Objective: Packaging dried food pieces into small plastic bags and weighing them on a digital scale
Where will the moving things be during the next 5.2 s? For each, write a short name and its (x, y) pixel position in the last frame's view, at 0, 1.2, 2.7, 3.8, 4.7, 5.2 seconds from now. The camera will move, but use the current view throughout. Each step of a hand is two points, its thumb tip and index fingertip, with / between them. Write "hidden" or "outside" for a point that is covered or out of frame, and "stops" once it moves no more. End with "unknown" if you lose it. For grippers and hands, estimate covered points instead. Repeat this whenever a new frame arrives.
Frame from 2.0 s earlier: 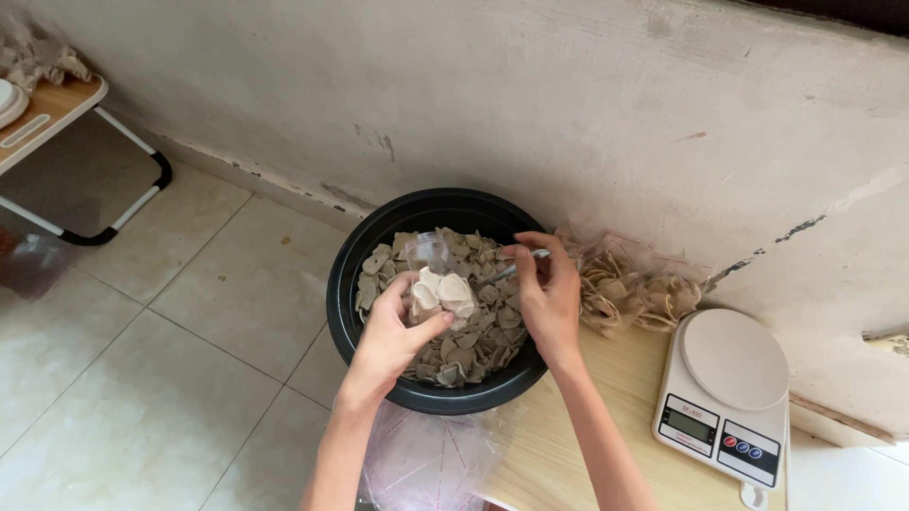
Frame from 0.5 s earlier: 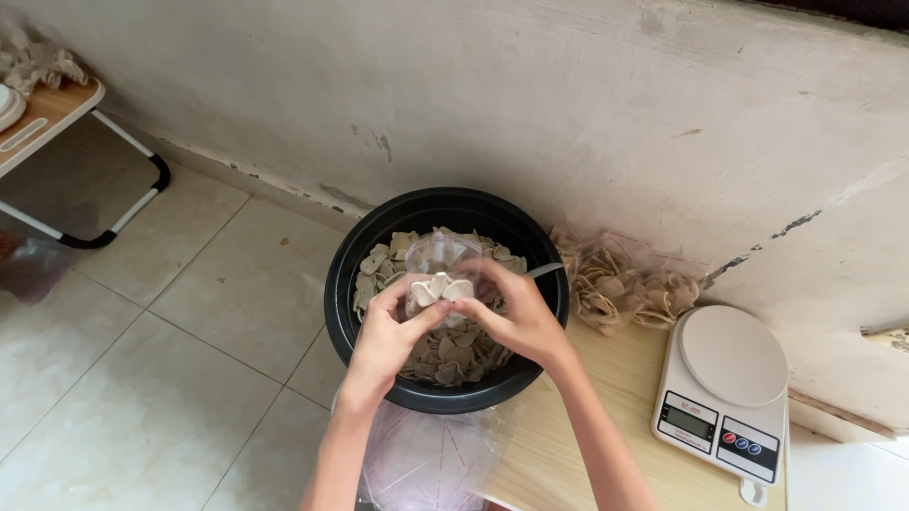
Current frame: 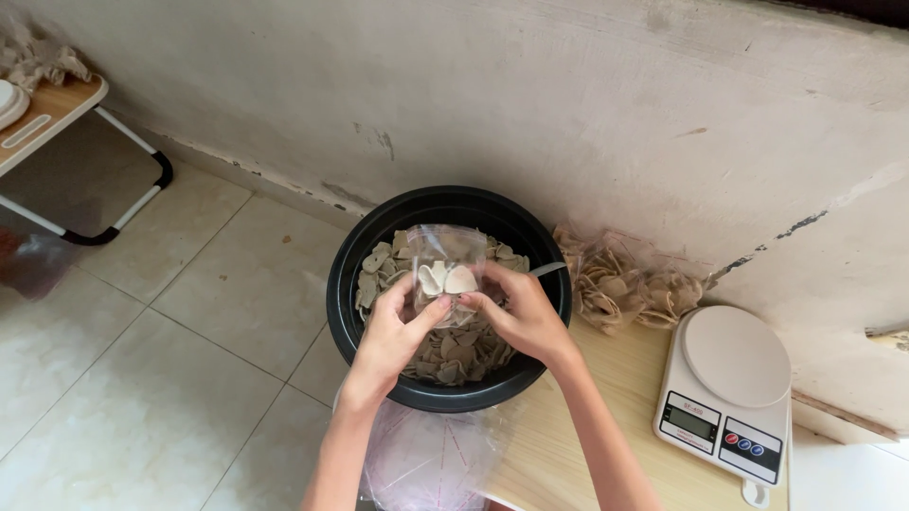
small clear bag of dried chips: (446, 273) (447, 275) (797, 345) (770, 346) stops
left hand: (454, 298)/(446, 279) (461, 313)/(445, 282) (785, 361)/(753, 294) (783, 353)/(762, 327) (784, 356)/(755, 331) (783, 355)/(756, 332)
right hand: (461, 291)/(463, 290) (459, 296)/(461, 291) (759, 363)/(765, 363) (720, 431)/(793, 375) (728, 441)/(791, 378) (731, 441)/(792, 376)

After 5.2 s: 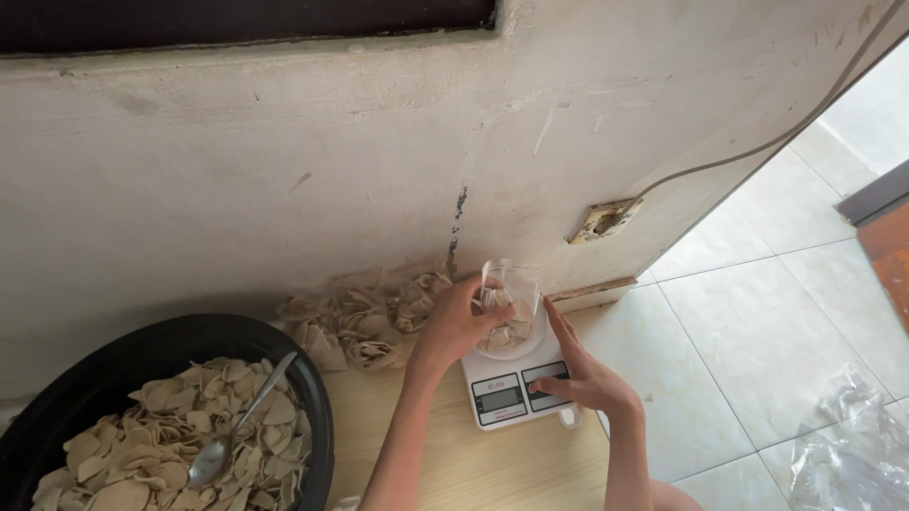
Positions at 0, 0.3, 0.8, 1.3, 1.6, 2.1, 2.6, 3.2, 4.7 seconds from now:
left hand: (515, 308)/(497, 289) (516, 309)/(494, 289) (510, 312)/(500, 287) (511, 301)/(503, 285) (519, 322)/(503, 282) (507, 323)/(502, 286) (511, 317)/(500, 288) (502, 308)/(485, 283) (499, 302)/(479, 278)
right hand: (530, 390)/(545, 299) (530, 388)/(549, 297) (525, 352)/(548, 290) (523, 338)/(537, 311) (532, 333)/(540, 313) (530, 330)/(542, 305) (531, 325)/(545, 301) (527, 323)/(539, 305) (553, 313)/(547, 295)

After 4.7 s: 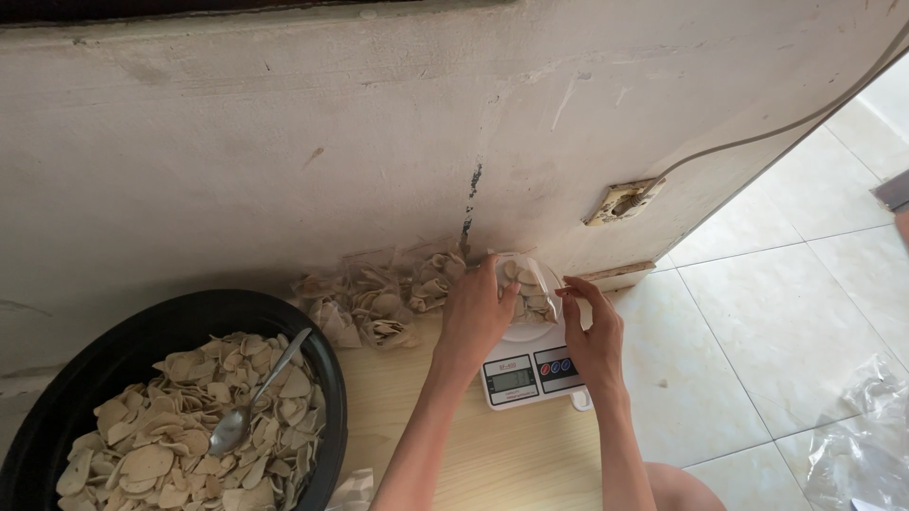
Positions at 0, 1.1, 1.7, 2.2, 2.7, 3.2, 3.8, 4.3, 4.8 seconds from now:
small clear bag of dried chips: (527, 291) (525, 293) (536, 288) (537, 292) (534, 297) (517, 320) (466, 333) (444, 350) (441, 336)
left hand: (513, 284)/(493, 260) (508, 294)/(499, 254) (533, 309)/(520, 250) (531, 309)/(524, 253) (524, 308)/(513, 250) (507, 301)/(517, 277) (457, 337)/(462, 319) (441, 382)/(412, 329) outside/(388, 475)
right hand: (567, 296)/(562, 278) (549, 309)/(553, 285) (578, 302)/(566, 297) (573, 304)/(563, 301) (571, 309)/(564, 306) (532, 323)/(549, 300) (466, 338)/(485, 325) (459, 357)/(466, 346) (454, 359)/(466, 341)

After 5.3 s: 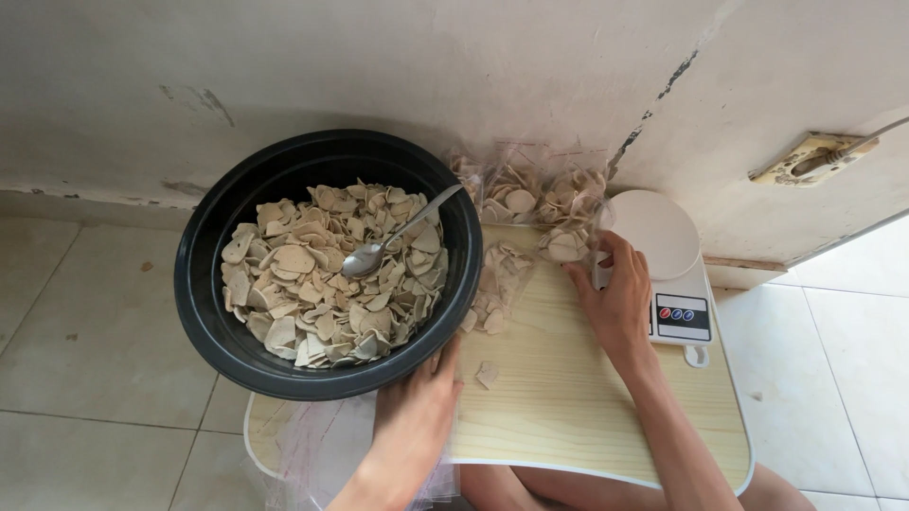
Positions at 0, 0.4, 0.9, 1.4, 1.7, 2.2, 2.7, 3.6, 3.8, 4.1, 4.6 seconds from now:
dried chip piece: (487, 375) (487, 375) (487, 375) (487, 375) (487, 375) (483, 372) (481, 360) (484, 358) (484, 356) (482, 350) (485, 322)
left hand: (455, 388)/(452, 330) (436, 378)/(455, 328) (427, 378)/(455, 319) (430, 376)/(451, 326) (459, 370)/(447, 324) (456, 363)/(455, 343) (440, 365)/(458, 326) (468, 370)/(475, 318) (472, 364)/(478, 321) (463, 353)/(466, 330) (468, 359)/(468, 326)
right hand: (568, 271)/(600, 234) (575, 265)/(613, 239) (520, 313)/(518, 313) (519, 313)/(517, 315) (518, 324)/(516, 327) (486, 380)/(495, 359) (489, 370)/(490, 351) (501, 370)/(489, 351) (497, 365)/(490, 347) (493, 357)/(493, 347) (499, 332)/(507, 328)

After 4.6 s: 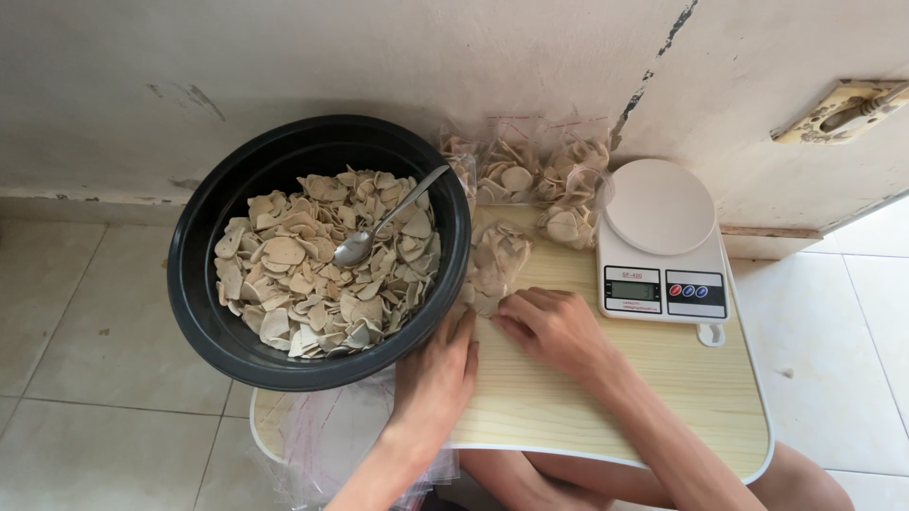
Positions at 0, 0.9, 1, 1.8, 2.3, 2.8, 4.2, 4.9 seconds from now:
small clear bag of dried chips: (572, 219) (572, 219) (572, 219) (572, 219) (572, 219) (572, 219) (582, 244) (583, 217)
left hand: (471, 346)/(470, 311) (483, 350)/(480, 304) (488, 350)/(482, 304) (498, 350)/(483, 295) (501, 343)/(487, 285) (509, 335)/(488, 283) (578, 273)/(572, 220) (578, 162)/(579, 172)
right hand: (500, 316)/(508, 313) (502, 303)/(507, 277) (505, 302)/(507, 278) (511, 297)/(508, 283) (519, 295)/(515, 287) (515, 292)/(513, 295) (525, 294)/(521, 284) (519, 291)/(524, 295)

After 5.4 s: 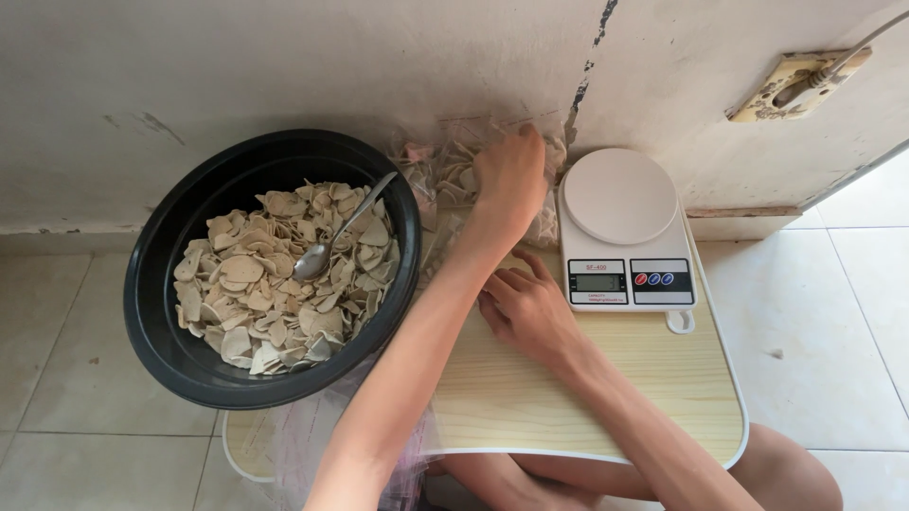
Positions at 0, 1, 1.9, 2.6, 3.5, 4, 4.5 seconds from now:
small clear bag of dried chips: (544, 213) (546, 220) (544, 210) (521, 212) stops
small clear bag of dried chips: (443, 244) (439, 251) (438, 251) (458, 262) (455, 267) (463, 261) (466, 257)
left hand: (525, 162)/(520, 156) (520, 148)/(516, 123) (522, 220)/(515, 233) (490, 335)/(484, 315) (474, 363)/(434, 311) (482, 344)/(443, 292) (506, 341)/(455, 284)

